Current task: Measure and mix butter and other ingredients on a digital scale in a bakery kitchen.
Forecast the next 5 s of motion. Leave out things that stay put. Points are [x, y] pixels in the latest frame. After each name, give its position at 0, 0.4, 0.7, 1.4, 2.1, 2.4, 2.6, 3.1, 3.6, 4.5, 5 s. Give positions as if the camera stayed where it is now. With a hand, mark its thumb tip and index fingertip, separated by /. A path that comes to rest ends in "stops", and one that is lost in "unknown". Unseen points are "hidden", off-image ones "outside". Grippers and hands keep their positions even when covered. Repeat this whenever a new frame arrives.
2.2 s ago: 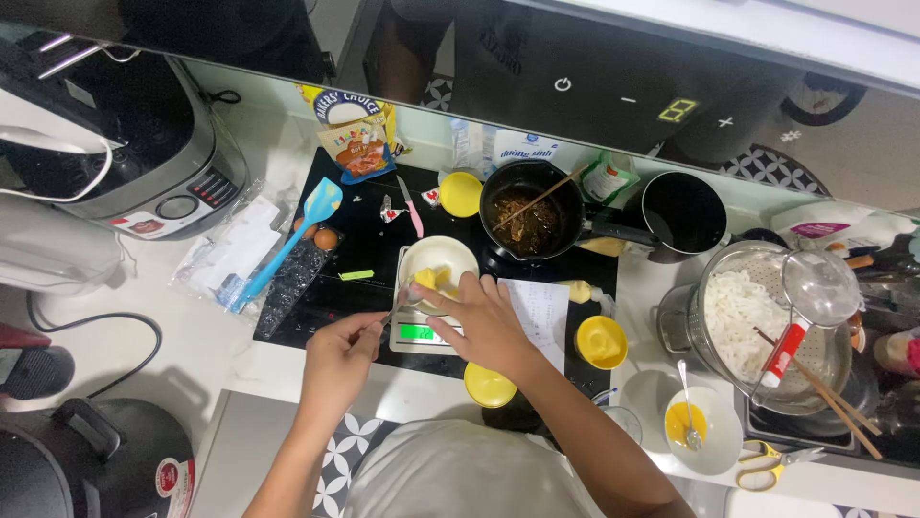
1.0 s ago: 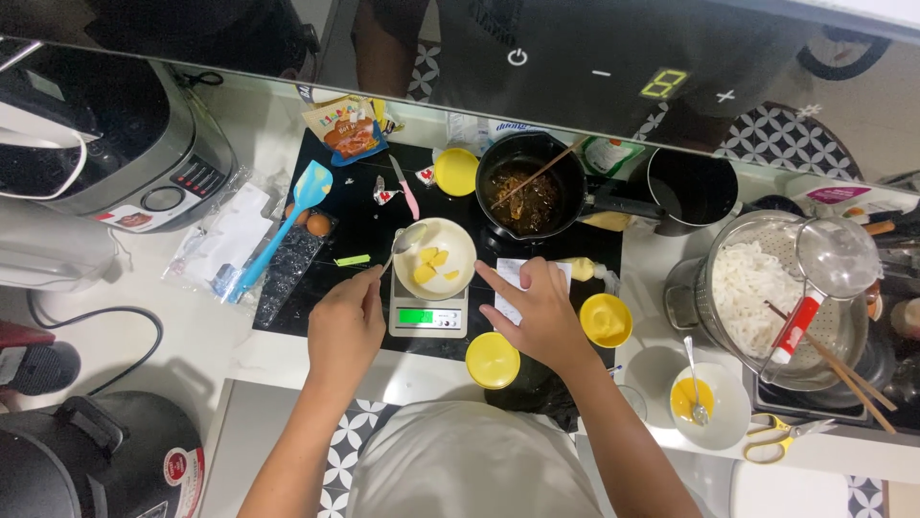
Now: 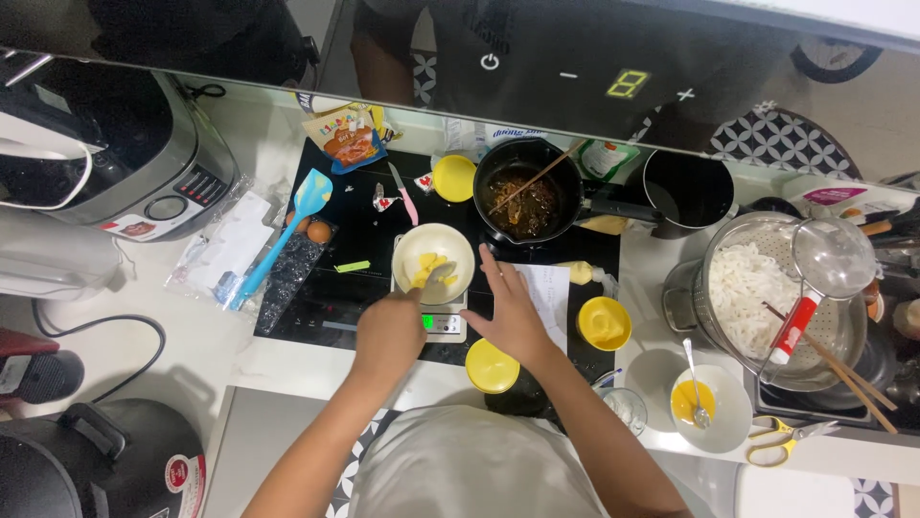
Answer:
metal spoon: [427, 283] [432, 291] [406, 284] [541, 316] [619, 324] [627, 330] [628, 325] [608, 331] [618, 320] [726, 401] [716, 398]
yellow butter tub: [604, 324] [604, 324] [604, 324] [604, 324] [621, 321] [623, 320] [627, 321] [616, 318] [616, 316] [623, 324] [623, 324]
left hand: [412, 322]/[417, 298] [419, 300]/[423, 297] [391, 296]/[400, 290] [516, 325]/[522, 321] [562, 346]/[585, 320] [579, 350]/[596, 326] [577, 347]/[596, 322] [570, 335]/[573, 334] [559, 348]/[577, 325] [671, 397]/[676, 388] [664, 394]/[679, 376]
right hand: [461, 316]/[482, 245] [454, 311]/[483, 249] [517, 312]/[562, 252] [575, 356]/[580, 319] [617, 350]/[618, 319] [620, 355]/[622, 328] [627, 360]/[629, 329] [609, 352]/[650, 298] [608, 353]/[653, 297] [775, 444]/[799, 425] [756, 441]/[775, 420]

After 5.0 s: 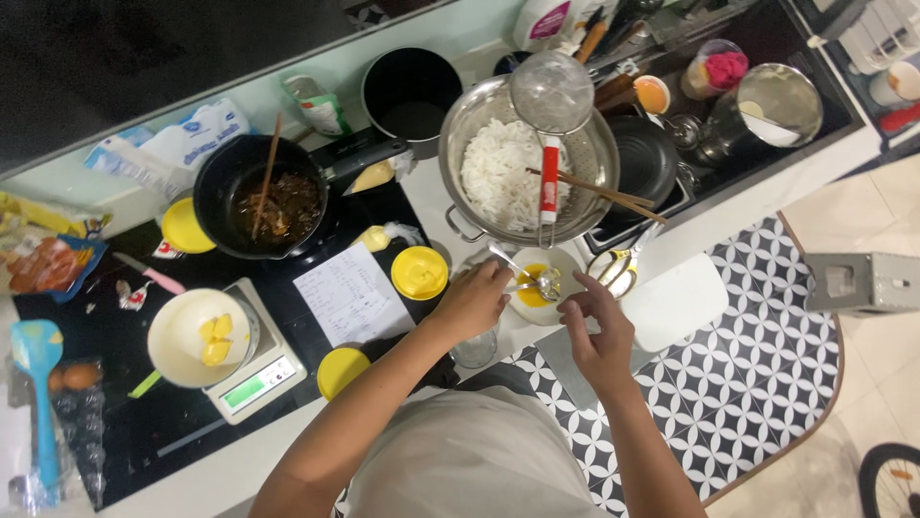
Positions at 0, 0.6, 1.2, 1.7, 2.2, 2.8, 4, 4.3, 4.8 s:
yellow butter tub: [420, 272] [420, 272] [420, 272] [420, 272] [420, 272] [420, 272] [337, 360] [297, 397] [236, 461]
yellow butter tub lid: [342, 373] [342, 373] [342, 373] [342, 373] [342, 373] hidden [309, 377] [319, 381] [272, 428]
black cloth: [437, 374] [427, 354] [396, 332] [416, 395] [429, 384] [362, 369] [386, 386] stops
left hand: [505, 300]/[509, 276] [405, 366]/[405, 352] [400, 356]/[374, 323] [411, 423]/[374, 391] [408, 390]/[382, 360] [321, 333]/[338, 317] [259, 393]/[263, 369] [258, 386]/[276, 361] [213, 445]/[208, 415]
right hand: [570, 303]/[575, 275] [470, 288]/[410, 308] [462, 289]/[398, 344] [461, 421]/[443, 422] [493, 316]/[421, 351] [399, 372]/[390, 359] [342, 399]/[333, 305] [325, 428]/[286, 343] [269, 440]/[218, 379]

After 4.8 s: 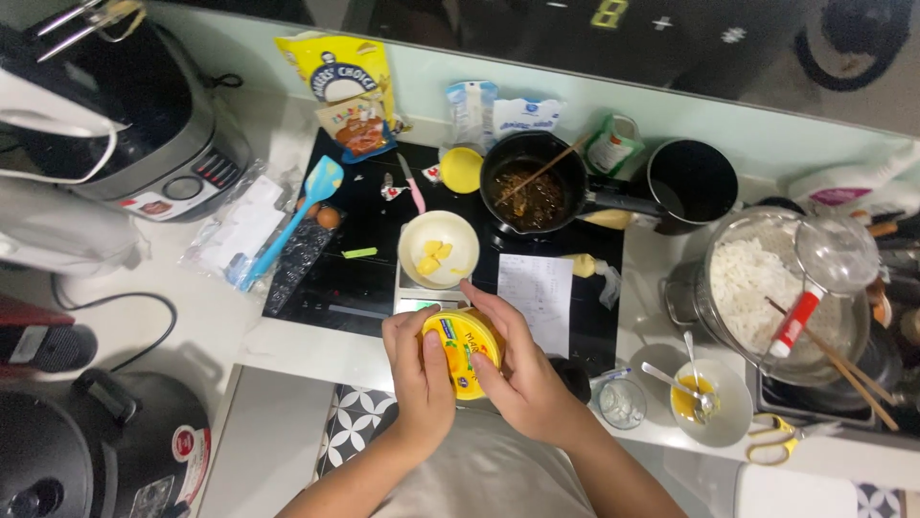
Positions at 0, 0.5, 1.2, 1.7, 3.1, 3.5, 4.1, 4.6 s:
yellow butter tub: [460, 358] [382, 392] [190, 343] outside hidden hidden hidden hidden
yellow butter tub lid: [460, 353] [384, 385] [182, 339] outside hidden hidden hidden hidden
black cloth: [569, 380] [569, 380] [569, 380] [569, 380] [569, 380] [569, 380] [536, 362] [529, 365]
left hand: [433, 334]/[435, 310] [360, 354]/[367, 359] unknown
right hand: [477, 360]/[476, 291] [414, 342]/[392, 318] [201, 271]/[176, 283] outside [21, 478]/outside [485, 390]/[488, 363] [521, 381]/[544, 378] [509, 386]/[533, 380]

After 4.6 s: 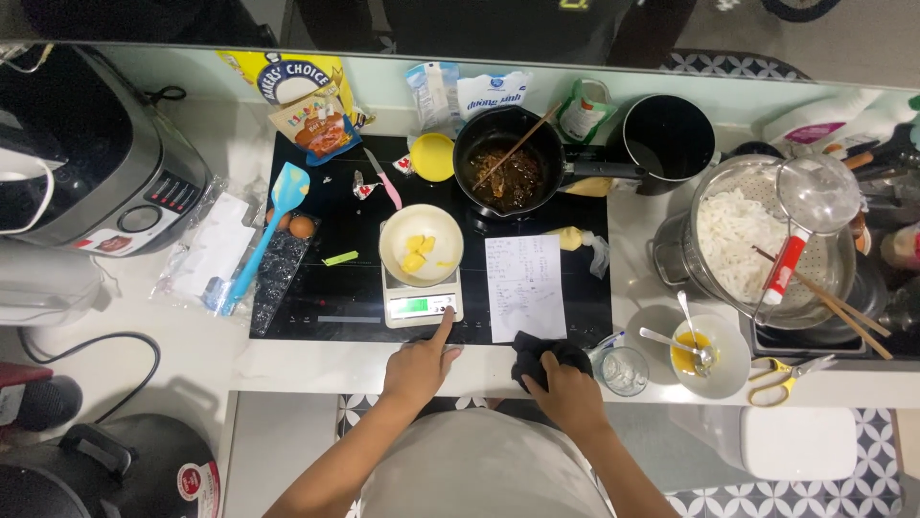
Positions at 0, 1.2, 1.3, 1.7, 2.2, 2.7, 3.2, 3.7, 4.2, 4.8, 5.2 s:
blue and white sugar bag: [492, 92] hidden hidden hidden [394, 138] [369, 344] [337, 294] [325, 247] [322, 247] [313, 255] [370, 337]
left hand: [459, 355]/[447, 310] [402, 89]/[399, 82] [411, 67]/[408, 59] [429, 65]/[424, 51] [372, 95]/[365, 89] [331, 317]/[324, 300] [332, 325]/[374, 293] [320, 276]/[317, 262] [314, 274]/[311, 265] [300, 280]/[315, 268] [352, 332]/[388, 325]

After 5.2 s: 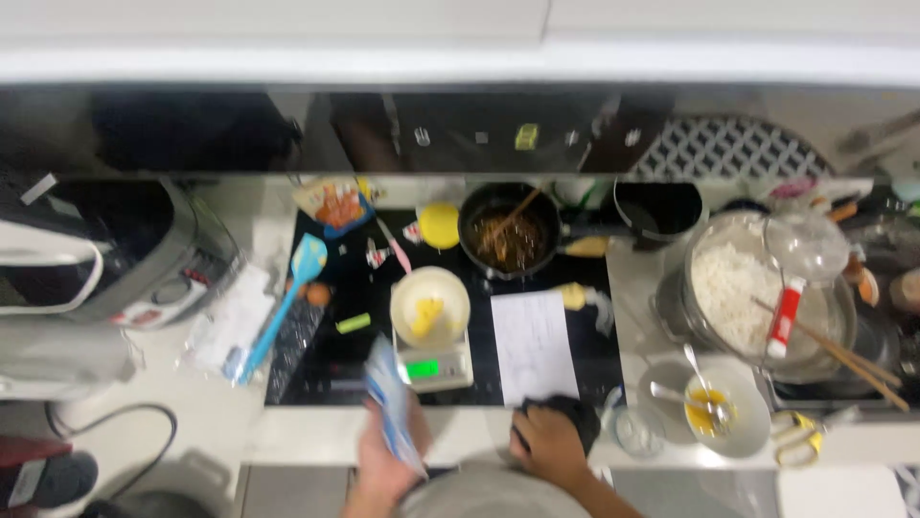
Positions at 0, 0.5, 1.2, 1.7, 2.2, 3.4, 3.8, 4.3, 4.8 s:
metal spoon: [686, 400] [686, 400] [686, 400] [686, 400] [686, 400] hidden [416, 300] [407, 312] [404, 324]
blue and white sugar bag: [392, 403] [464, 401] hidden hidden hidden [494, 179] stops
left hand: [375, 398]/[409, 391] [446, 397]/[476, 389] [452, 395]/[473, 395] [444, 397]/[456, 391] [507, 416]/[514, 415] [485, 390]/[491, 368] [404, 313]/[408, 301] [399, 330]/[406, 318] [393, 340]/[400, 327]
right hand: [512, 437]/[517, 424] [517, 428]/[517, 421] [520, 168]/[520, 158] [551, 182]/[552, 185] [740, 375]/[745, 368] [515, 373]/[505, 340] [434, 362]/[474, 270] [442, 363]/[451, 282] [447, 366]/[446, 288]

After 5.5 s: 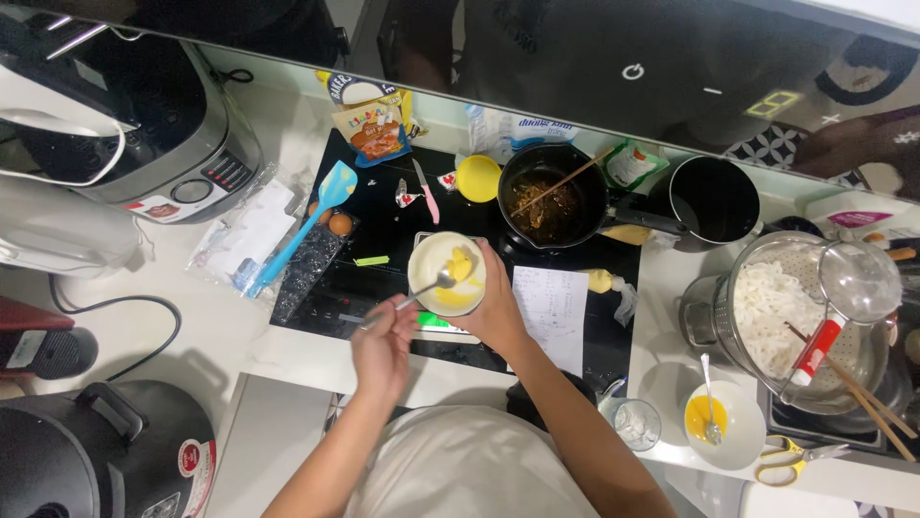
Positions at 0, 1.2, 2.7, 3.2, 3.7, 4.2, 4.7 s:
metal spoon: [410, 298] [382, 280] stops
cream-colored bowl: [447, 273] [456, 268] [464, 264] stops
left hand: [386, 305]/[400, 297] [362, 279]/[376, 275] [349, 287]/[366, 283] stops
right hand: [439, 317]/[483, 241] [445, 315]/[488, 238] [479, 361]/[477, 327] stops

